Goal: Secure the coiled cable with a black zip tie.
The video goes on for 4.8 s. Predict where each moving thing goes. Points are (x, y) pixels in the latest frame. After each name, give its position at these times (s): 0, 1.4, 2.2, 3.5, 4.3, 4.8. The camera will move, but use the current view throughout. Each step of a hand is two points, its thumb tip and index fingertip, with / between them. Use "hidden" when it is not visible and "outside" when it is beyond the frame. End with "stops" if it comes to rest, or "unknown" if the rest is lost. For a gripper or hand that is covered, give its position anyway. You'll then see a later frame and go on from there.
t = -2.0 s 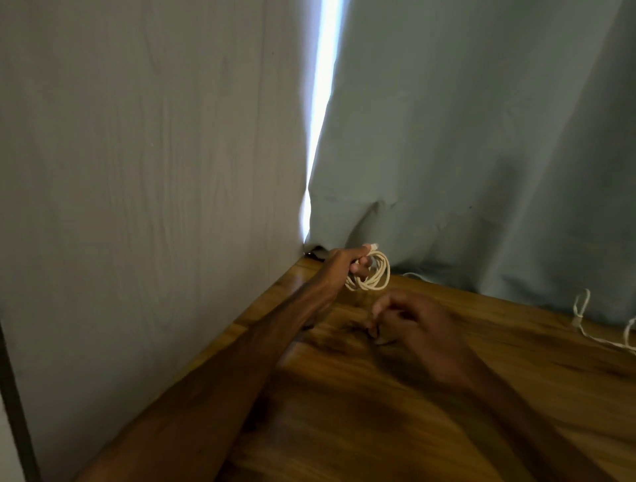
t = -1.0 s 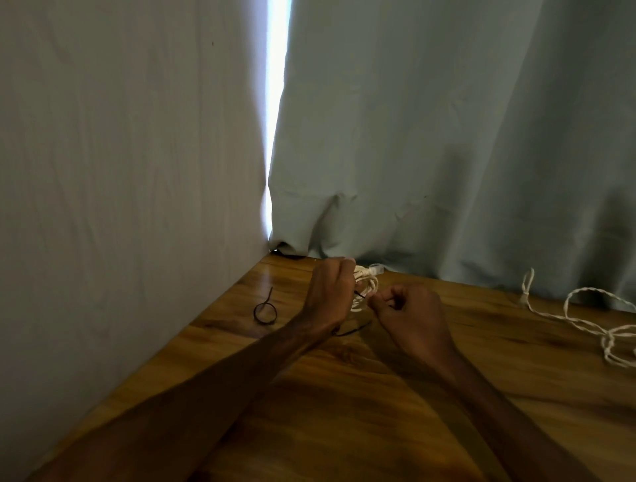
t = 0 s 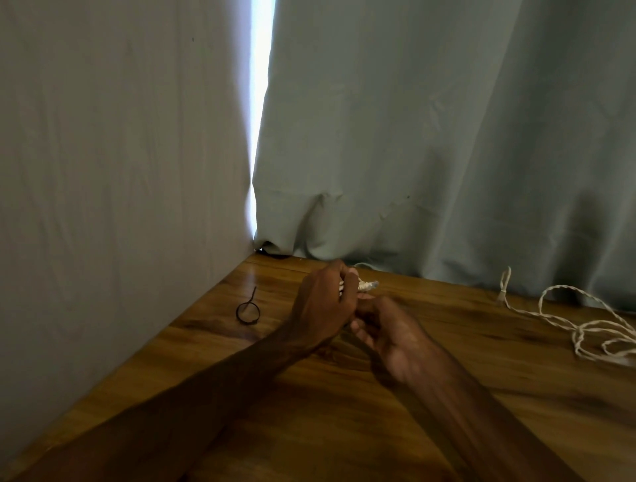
coiled white cable: (359, 290) (340, 301) (341, 316) (350, 309) stops
black zip tie: hidden (337, 270) (340, 280) (356, 294) (361, 296) (362, 289)
left hand: (354, 266)/(352, 280) (341, 268)/(333, 293) (346, 280)/(347, 305) (352, 306)/(350, 295) (362, 286)/(356, 291) (361, 283)/(359, 284)
right hand: (353, 309)/(345, 297) (351, 306)/(349, 292) (342, 315)/(339, 301) (364, 288)/(362, 280) (366, 288)/(360, 286) (370, 285)/(378, 282)

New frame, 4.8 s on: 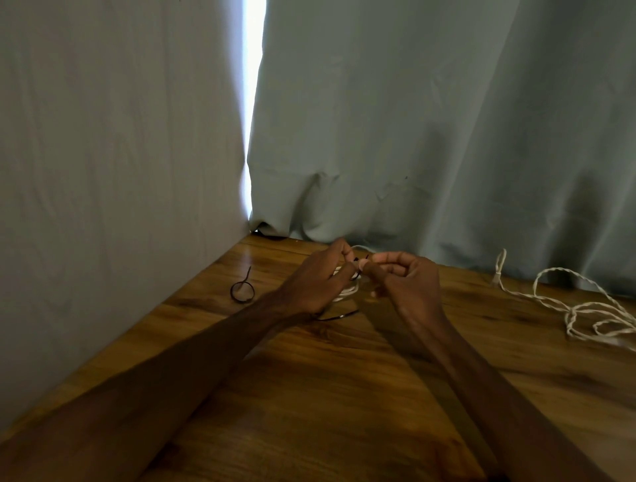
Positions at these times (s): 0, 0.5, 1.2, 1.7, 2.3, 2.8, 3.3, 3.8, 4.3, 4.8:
coiled white cable: (347, 284) (346, 290) (349, 294) (348, 293) (349, 287) (348, 283) (349, 285) (349, 299) (365, 298) (368, 297)
black zip tie: (357, 268) (356, 266) (358, 273) (358, 273) (359, 275) (359, 275) (360, 279) (362, 274) (380, 272) (377, 274)
left hand: (356, 262)/(353, 263) (353, 259)/(354, 264) (358, 261)/(357, 267) (359, 262)/(358, 268) (356, 267)/(355, 268) (365, 286)/(360, 270) (368, 288)/(363, 276) (362, 284)/(362, 278) (379, 286)/(376, 280) (375, 281)/(372, 284)
right hand: (365, 263)/(373, 261) (366, 262)/(364, 260) (363, 266)/(360, 262) (364, 269)/(363, 264) (362, 272)/(366, 265) (365, 274)/(362, 267) (368, 272)/(363, 270) (373, 262)/(366, 263) (393, 257)/(387, 260) (381, 264)/(380, 263)

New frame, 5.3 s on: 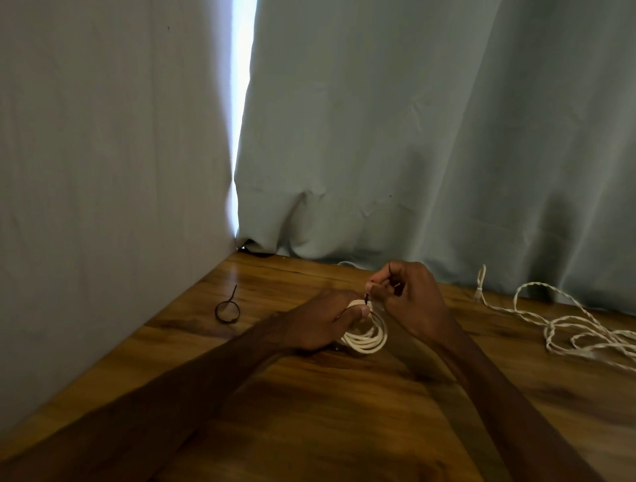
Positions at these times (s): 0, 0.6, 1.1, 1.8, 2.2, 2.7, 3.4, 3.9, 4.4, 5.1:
coiled white cable: (363, 327) (355, 328) (349, 319) stops
black zip tie: (367, 298) (367, 297) (360, 292) (361, 290) stops
left hand: (367, 305)/(364, 315) (366, 301)/(366, 313) (358, 295)/(363, 299) (359, 293)/(357, 294) (361, 292)/(365, 289) (361, 291)/(364, 292) stops
right hand: (367, 285)/(370, 289) (367, 287)/(368, 289) (365, 284)/(364, 280) (372, 286)/(369, 278) (367, 282)/(362, 278) stops

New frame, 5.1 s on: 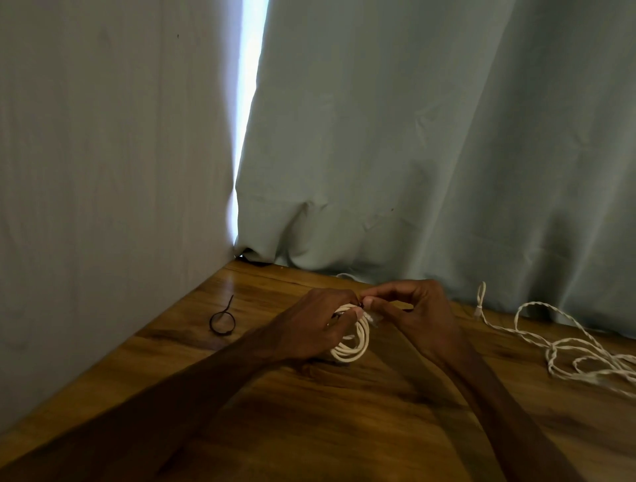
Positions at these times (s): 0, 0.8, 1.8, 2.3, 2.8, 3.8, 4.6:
coiled white cable: (350, 334) (351, 337) (351, 339) (349, 339) (347, 349) (341, 346) (371, 332)
black zip tie: (361, 303) (363, 307) (363, 308) (364, 309) (368, 319) (361, 315) (373, 304)
left hand: (360, 308)/(364, 312) (362, 311)/(364, 316) (363, 312)/(363, 318) (360, 313)/(359, 321) (368, 321)/(363, 337) (361, 318)/(355, 338) (366, 302)/(372, 309)
right hand: (369, 301)/(365, 295) (370, 309)/(370, 299) (369, 313)/(367, 299) (375, 310)/(367, 298) (375, 315)/(369, 314) (370, 315)/(363, 310) (385, 329)/(379, 331)

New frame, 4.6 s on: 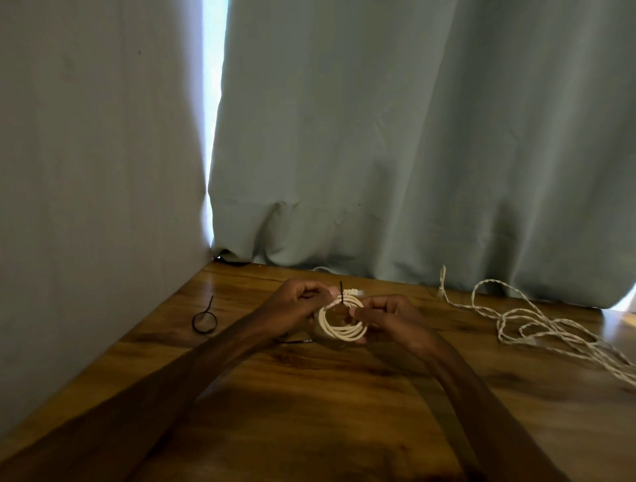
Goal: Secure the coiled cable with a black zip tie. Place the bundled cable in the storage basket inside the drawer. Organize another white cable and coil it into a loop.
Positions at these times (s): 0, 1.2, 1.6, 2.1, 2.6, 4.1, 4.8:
coiled white cable: (342, 317) outside outside outside outside outside outside
black zip tie: (342, 292) outside outside outside outside hidden hidden
twisted white cable: (505, 314) (505, 314) (505, 314) (505, 314) (505, 314) (449, 299) (447, 286)
left hand: (336, 291)/(342, 297) outside outside outside (552, 416)/(557, 413) (425, 275)/(442, 279) (481, 321)/(467, 262)
right hand: (354, 313)/(349, 315) outside outside outside outside (464, 282)/(456, 274) (475, 272)/(468, 287)

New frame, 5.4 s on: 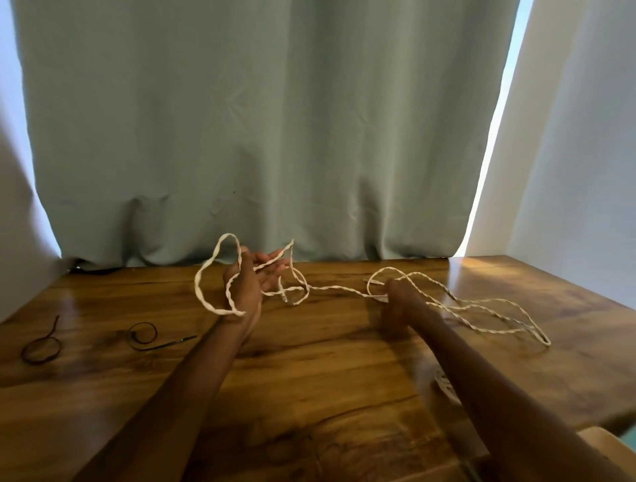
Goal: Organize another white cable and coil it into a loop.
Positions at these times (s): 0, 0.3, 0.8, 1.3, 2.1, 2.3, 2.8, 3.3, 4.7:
twisted white cable: (270, 277) (271, 280) (280, 283) (286, 276) (265, 313) (272, 314) (272, 330) (258, 340) (283, 316)
twisted white cable: (467, 309) (467, 310) (337, 299) stops
looped black zip tie: (42, 347) (42, 347) (42, 347) (42, 347) (42, 347) (42, 347) (42, 347) (24, 346) outside
left hand: (247, 248)/(267, 262) (256, 250)/(276, 262) (266, 253)/(286, 268) (278, 251)/(286, 259) (239, 263)/(241, 277) (239, 281)/(239, 282) (242, 309)/(254, 311) (128, 328)/(129, 311) (217, 278)/(223, 288)
right hand: (380, 309)/(383, 297) (398, 296)/(389, 292) (402, 284)/(399, 282) (383, 247)/(372, 246) (281, 305)/(276, 302) (292, 315)/(288, 314) (283, 286)/(281, 306) (238, 297)/(251, 328) (306, 268)/(291, 272)

